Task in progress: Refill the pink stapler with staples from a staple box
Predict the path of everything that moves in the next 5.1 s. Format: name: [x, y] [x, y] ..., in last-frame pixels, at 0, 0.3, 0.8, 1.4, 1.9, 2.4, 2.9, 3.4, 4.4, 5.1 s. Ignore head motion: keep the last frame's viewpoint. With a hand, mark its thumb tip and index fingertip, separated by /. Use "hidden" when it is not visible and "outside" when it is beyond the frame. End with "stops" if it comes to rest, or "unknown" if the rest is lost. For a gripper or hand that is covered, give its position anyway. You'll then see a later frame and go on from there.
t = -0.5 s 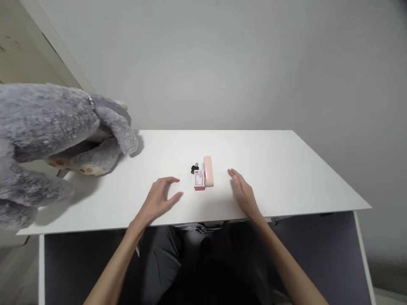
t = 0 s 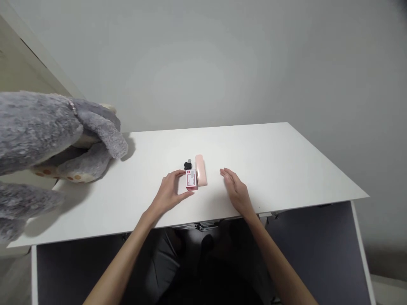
pink stapler: [201, 170] [201, 170] [201, 170] [201, 170] [201, 170] [201, 170] [201, 172] [195, 180] [195, 183] [196, 183]
red and white staple box: [191, 178] [187, 179] [133, 182] [153, 173] [154, 173] [148, 176] stops
red and white staple box: [191, 186] [188, 187] [136, 187] [139, 183] stops
red and white staple box: [192, 189] [189, 189] [137, 190] [130, 191] [126, 193] stops
black binder clips: [188, 165] [188, 165] [188, 165] [188, 165] [188, 165] [180, 167] [152, 165] [148, 166] stops
left hand: [192, 192]/[185, 173] [188, 190]/[178, 173] [139, 191]/[118, 179] [136, 196]/[128, 182] [160, 190]/[158, 175] [183, 178]/[184, 164] [162, 175]/[153, 160] [178, 184]/[177, 169] [194, 191]/[192, 190] [191, 191]/[194, 194]
right hand: [226, 176]/[222, 168] [227, 176]/[223, 169] [228, 178]/[225, 171] [228, 179]/[225, 172] [227, 179]/[224, 172] [225, 179]/[223, 172] [205, 185]/[208, 173] [200, 187]/[195, 176] [195, 185]/[194, 183] [196, 185]/[194, 181]

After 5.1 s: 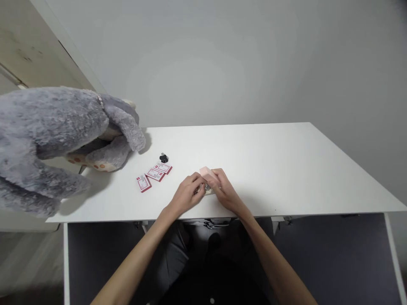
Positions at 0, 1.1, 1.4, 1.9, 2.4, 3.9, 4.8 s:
pink stapler: [209, 178] [205, 182] [203, 182] [179, 158] [173, 153] stops
red and white staple box: [155, 175] [155, 175] [155, 175] [155, 175] [155, 175] [200, 185] [195, 181]
silver strip of staples: hidden hidden hidden hidden [177, 191] [209, 193] hidden
left hand: [204, 185]/[207, 188] [167, 174]/[162, 186] [165, 175]/[158, 189] [161, 177]/[160, 189] [171, 178]/[183, 178] [205, 197]/[196, 176] [193, 180]/[187, 176]
right hand: [210, 180]/[207, 175] [206, 182]/[205, 179] [203, 185]/[202, 180] [177, 163]/[183, 149] [184, 197]/[180, 184] [209, 201]/[206, 193] [212, 198]/[210, 192]

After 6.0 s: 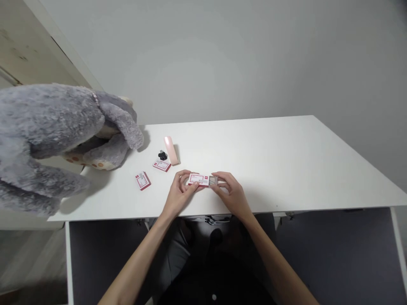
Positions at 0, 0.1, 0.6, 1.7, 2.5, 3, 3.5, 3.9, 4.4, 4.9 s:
red and white staple box: [199, 180] [199, 179] [201, 181] [166, 182] [156, 173] [157, 170] [154, 170] stops
left hand: [199, 182]/[191, 175] [199, 182]/[192, 174] [201, 185]/[197, 175] [176, 188]/[166, 169] [162, 178]/[151, 163] [163, 172]/[160, 162] [169, 177]/[169, 168] [178, 190]/[170, 199] [174, 183]/[163, 199] [171, 182]/[160, 196]
right hand: [212, 184]/[211, 176] [216, 181]/[213, 172] [215, 180]/[212, 177] [208, 192]/[208, 180] [208, 192]/[207, 181] [208, 192]/[207, 181] [208, 191]/[206, 182] [207, 190]/[205, 190] [200, 183]/[199, 186] [194, 177]/[192, 180]

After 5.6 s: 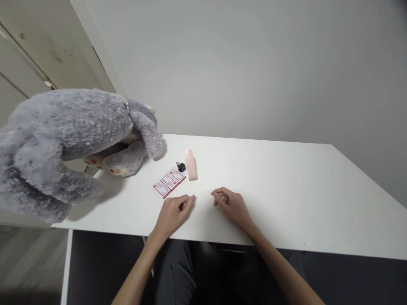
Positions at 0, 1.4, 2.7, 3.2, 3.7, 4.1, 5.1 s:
pink stapler: [191, 164] [211, 168] [243, 195] [243, 194] [253, 196] stops
left hand: [193, 198]/[180, 212] [189, 196]/[178, 212] [237, 195]/[235, 193] [239, 198]/[234, 198] [239, 202]/[238, 198] [236, 198]/[236, 193] [178, 187]/[165, 172]
right hand: [215, 194]/[213, 197] [212, 174]/[213, 168] [251, 204]/[246, 197] [244, 198]/[241, 190] [266, 196]/[261, 191] [278, 203]/[278, 194] [283, 203]/[284, 193]

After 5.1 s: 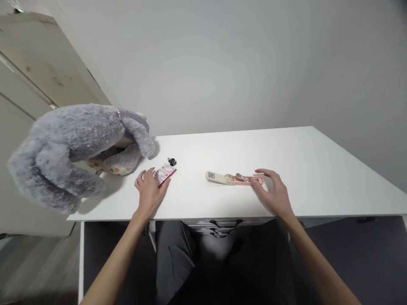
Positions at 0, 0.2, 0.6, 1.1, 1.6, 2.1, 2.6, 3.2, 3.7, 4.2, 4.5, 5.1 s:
red and white staple box: [162, 175] [163, 176] [196, 186] [201, 193] [193, 188] [193, 187] [197, 190] [189, 184] [193, 187] [193, 186] [170, 176] [164, 175]
left hand: [168, 179]/[157, 168] [169, 181]/[158, 170] [201, 198]/[188, 179] [198, 196]/[193, 187] [189, 187]/[187, 184] [190, 189]/[188, 184] [194, 194]/[192, 188] [186, 186]/[181, 175] [190, 188]/[188, 177] [191, 189]/[188, 178] [170, 176]/[166, 169] [170, 179]/[160, 170]
right hand: [254, 180]/[257, 172] [247, 189]/[245, 185] [205, 193]/[204, 188] [206, 193]/[201, 193] [210, 192]/[206, 188] [207, 195]/[210, 195] [208, 195]/[207, 196] [211, 194]/[212, 195] [209, 197]/[210, 199] [209, 196]/[211, 197] [208, 197]/[210, 198] [212, 194]/[210, 188]

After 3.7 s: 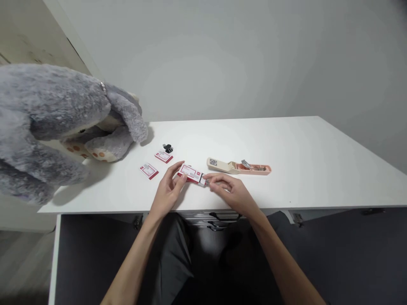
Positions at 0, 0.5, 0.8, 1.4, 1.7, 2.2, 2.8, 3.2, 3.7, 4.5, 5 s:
pink stapler: [238, 168] [238, 168] [238, 168] [238, 168] [238, 168] [237, 166] [236, 167] [234, 167] [238, 167] [223, 159] [218, 162]
red and white staple box: [191, 174] [191, 173] [163, 162] [156, 162] [161, 164] [157, 162] stops
silver strip of staples: [208, 182] [207, 180] [208, 184] [211, 181] [240, 175] [266, 161] [246, 162] [241, 162] hidden hidden hidden
left hand: [187, 175]/[185, 163] [188, 176]/[184, 165] [163, 162]/[159, 154] [163, 166]/[152, 156] [170, 168]/[166, 155] [214, 157]/[211, 156] [212, 160]/[212, 158] [212, 160]/[212, 159] [218, 168]/[214, 160] [223, 174]/[218, 164] [223, 175]/[218, 170]
right hand: [210, 185]/[210, 188] [210, 184]/[211, 186] [209, 185]/[210, 187] [214, 180]/[211, 175] [247, 172]/[238, 170] [268, 159]/[261, 155] [249, 164]/[244, 162] [244, 164]/[239, 162] [256, 172]/[259, 161] [225, 158]/[221, 150] [218, 167]/[210, 155]

